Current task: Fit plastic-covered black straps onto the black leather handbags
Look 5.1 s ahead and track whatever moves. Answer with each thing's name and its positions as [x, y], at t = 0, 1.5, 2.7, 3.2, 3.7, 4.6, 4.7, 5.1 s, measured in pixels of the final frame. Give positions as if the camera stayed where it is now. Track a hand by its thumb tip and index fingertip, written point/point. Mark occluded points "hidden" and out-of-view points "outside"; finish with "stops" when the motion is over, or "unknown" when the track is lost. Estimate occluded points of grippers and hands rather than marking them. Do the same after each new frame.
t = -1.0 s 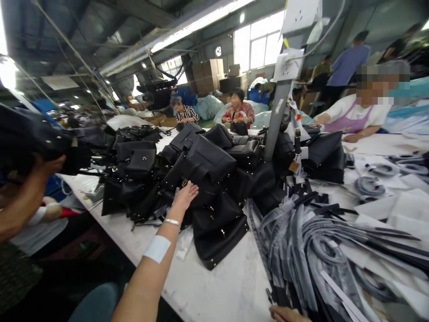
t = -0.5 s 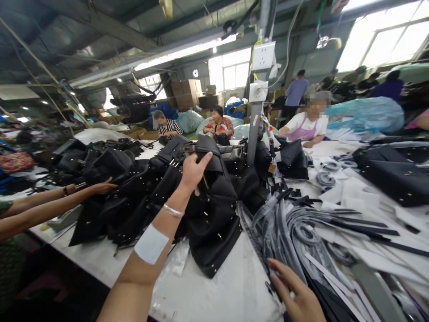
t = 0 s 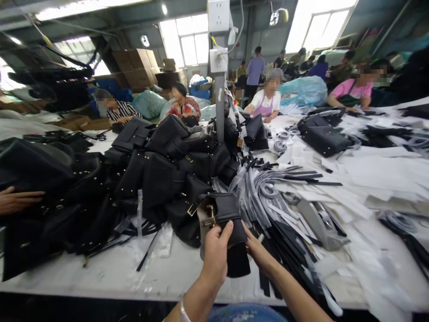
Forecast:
black leather handbag: [225, 231] [235, 267] [227, 263] [229, 258] [226, 258] stops
plastic-covered black strap: hidden hidden hidden [257, 200] [256, 222] [207, 240] [195, 249] [188, 269]
left hand: [232, 222]/[236, 220] [234, 274]/[249, 248] [225, 253]/[226, 235] [223, 253]/[223, 232] [244, 223]/[250, 226] [191, 227]/[188, 218] [180, 237]/[175, 228] [181, 264]/[179, 250]

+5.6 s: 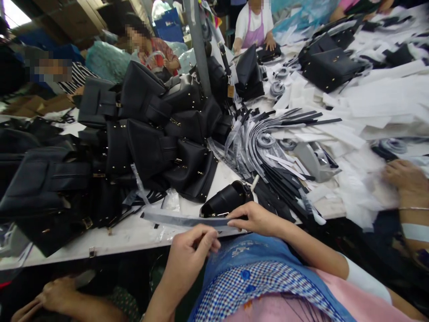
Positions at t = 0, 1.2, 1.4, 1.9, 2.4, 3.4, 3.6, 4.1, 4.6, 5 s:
plastic-covered black strap: [191, 222] [192, 233] [196, 229] [220, 221] [222, 216] [227, 221] [232, 221] [238, 220] [237, 217] [236, 222]
left hand: [216, 232]/[219, 235] [224, 229]/[226, 231] [231, 225]/[224, 234] [215, 225]/[208, 236] [210, 225]/[217, 214] [221, 233]/[220, 222] [225, 237]/[222, 225] [236, 232]/[231, 223] [231, 223]/[234, 241] [229, 223]/[237, 240]
right hand: [229, 225]/[227, 227] [249, 223]/[243, 222] [249, 224]/[245, 223] [269, 211]/[262, 209] [268, 209]/[261, 201] [271, 196]/[259, 192] [271, 193]/[257, 188] [265, 185]/[259, 188] [262, 183]/[257, 187] [257, 185]/[267, 197]

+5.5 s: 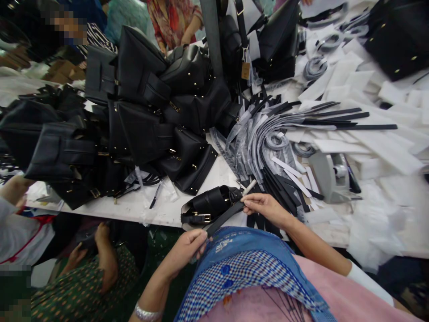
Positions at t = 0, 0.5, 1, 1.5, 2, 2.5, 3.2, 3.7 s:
black leather handbag: [210, 206] [210, 206] [211, 203] [216, 211] [217, 211] [208, 216] [208, 213] [206, 213]
plastic-covered black strap: [210, 231] [217, 212] [228, 198] [200, 232] [200, 233] [226, 205] [227, 203] [230, 210]
left hand: [208, 231]/[211, 242] [225, 208]/[225, 216] [227, 198]/[226, 207] [228, 201]/[222, 210] [225, 200]/[222, 205] [228, 204]/[225, 206] [231, 207]/[226, 198] [237, 216]/[232, 207]
right hand: [245, 202]/[240, 200] [238, 202]/[234, 190] [234, 201]/[230, 194] [228, 205]/[227, 199] [228, 205]/[228, 199] [230, 208]/[229, 201] [232, 208]/[232, 203] [234, 209]/[234, 209]

